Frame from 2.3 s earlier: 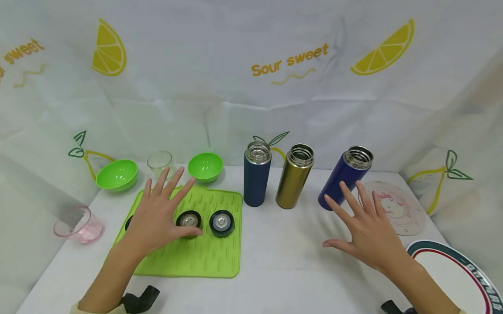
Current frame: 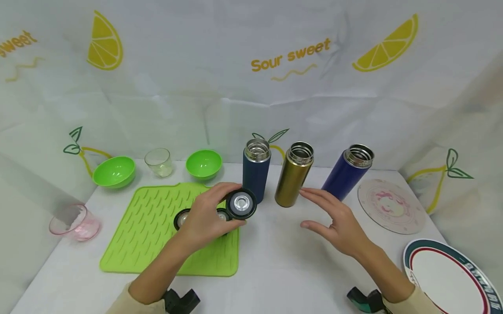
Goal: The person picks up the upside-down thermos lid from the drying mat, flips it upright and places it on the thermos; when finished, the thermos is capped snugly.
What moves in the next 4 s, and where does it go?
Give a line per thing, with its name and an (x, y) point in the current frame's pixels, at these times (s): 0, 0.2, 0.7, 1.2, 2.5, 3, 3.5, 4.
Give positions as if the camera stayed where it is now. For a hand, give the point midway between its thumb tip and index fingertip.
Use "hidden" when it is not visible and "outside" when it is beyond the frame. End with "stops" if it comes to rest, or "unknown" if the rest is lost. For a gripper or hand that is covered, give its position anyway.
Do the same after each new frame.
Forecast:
navy blue thermos lid: (241, 204) (251, 203) (262, 205) (267, 206) (266, 201) (265, 202) (259, 201) (227, 199)
left hand: (248, 206) (261, 205) (271, 206) (274, 204) (273, 202) (273, 210) (271, 212) (238, 211)
right hand: (307, 210) (299, 206) (282, 205) (283, 209) (286, 206) (287, 206) (282, 208) (276, 187)

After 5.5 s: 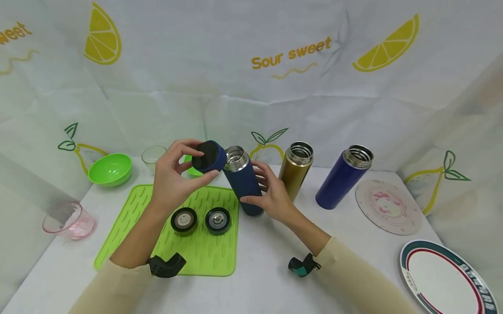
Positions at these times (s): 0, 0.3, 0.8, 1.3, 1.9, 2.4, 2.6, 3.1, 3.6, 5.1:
navy blue thermos lid: (209, 157) (223, 155) (228, 160) (230, 163) (231, 164) (228, 166) (228, 165) (227, 165) stops
left hand: (214, 166) (226, 162) (233, 166) (230, 171) (241, 164) (238, 169) (243, 165) (242, 168) (239, 171) (238, 180)

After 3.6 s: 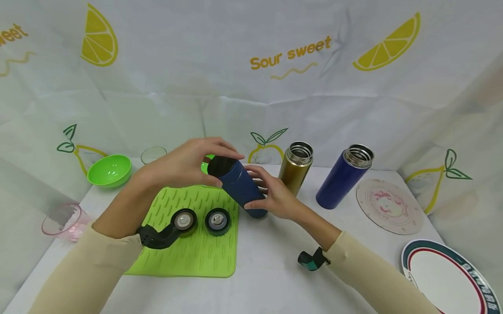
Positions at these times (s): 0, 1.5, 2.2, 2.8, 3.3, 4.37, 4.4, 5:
navy blue thermos lid: (225, 169) (227, 170) (228, 169) (235, 158) (247, 148) (255, 146) stops
navy blue thermos: (246, 192) (250, 191) (252, 190) (247, 182) (248, 175) (252, 173) stops
left hand: (239, 172) (237, 181) (237, 182) (231, 163) (203, 188) (190, 220) stops
right hand: (249, 186) (251, 188) (251, 189) (253, 180) (258, 173) (261, 172) stops

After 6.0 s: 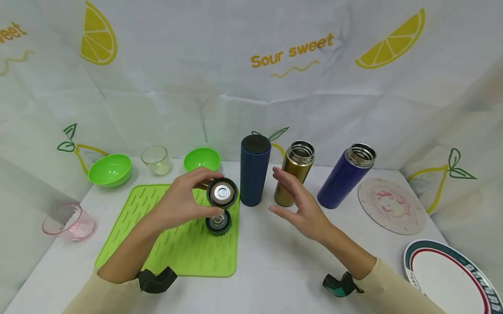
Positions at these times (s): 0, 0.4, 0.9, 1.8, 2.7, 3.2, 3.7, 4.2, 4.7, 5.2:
gold thermos lid: (222, 193) (252, 188) (269, 188) (268, 191) (274, 186) (272, 189) (269, 192) (257, 192) (252, 198) (251, 199)
left hand: (228, 196) (256, 190) (273, 191) (270, 187) (274, 187) (272, 194) (274, 201) (267, 201) (261, 207) (260, 208)
right hand: (278, 189) (285, 184) (286, 191) (284, 196) (289, 191) (288, 194) (286, 198) (303, 179) (310, 166) (300, 173)

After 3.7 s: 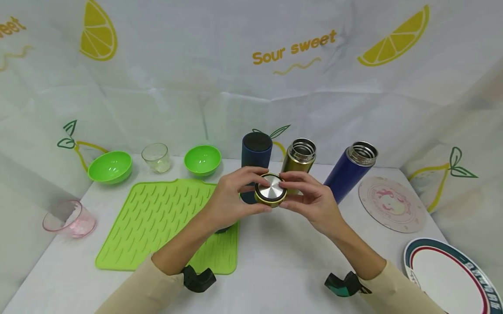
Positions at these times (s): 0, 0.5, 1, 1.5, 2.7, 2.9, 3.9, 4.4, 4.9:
gold thermos lid: (270, 190) (259, 190) (254, 196) (253, 197) (270, 179) (278, 178) (278, 183) (280, 187) (274, 187)
gold thermos: (297, 164) (297, 164) (297, 164) (290, 172) (295, 194) (294, 199) (289, 205) (289, 208) (285, 208)
left hand: (276, 199) (268, 199) (262, 206) (261, 206) (278, 189) (285, 187) (286, 190) (286, 195) (286, 196)
right hand: (287, 196) (305, 177) (311, 164) (301, 171) (305, 191) (302, 197) (298, 202) stops

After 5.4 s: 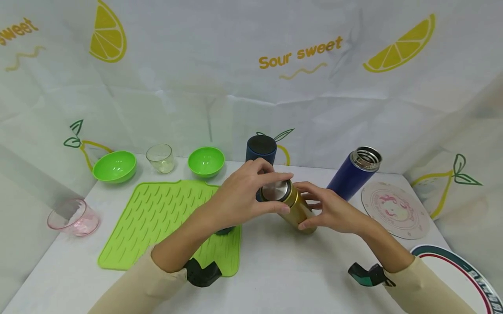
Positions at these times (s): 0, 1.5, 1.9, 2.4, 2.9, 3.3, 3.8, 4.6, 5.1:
gold thermos lid: (278, 191) (275, 190) (272, 191) (271, 192) (268, 191) (267, 193) (270, 192) (308, 153) (313, 151)
gold thermos: (296, 211) (295, 211) (294, 210) (293, 212) (292, 211) (292, 212) (293, 210) (298, 184) (300, 181)
left hand: (296, 197) (292, 196) (290, 194) (287, 197) (289, 200) (284, 207) (286, 198) (231, 194) (228, 222)
right hand: (299, 207) (298, 206) (296, 207) (295, 208) (294, 207) (293, 209) (296, 206) (308, 178) (311, 173)

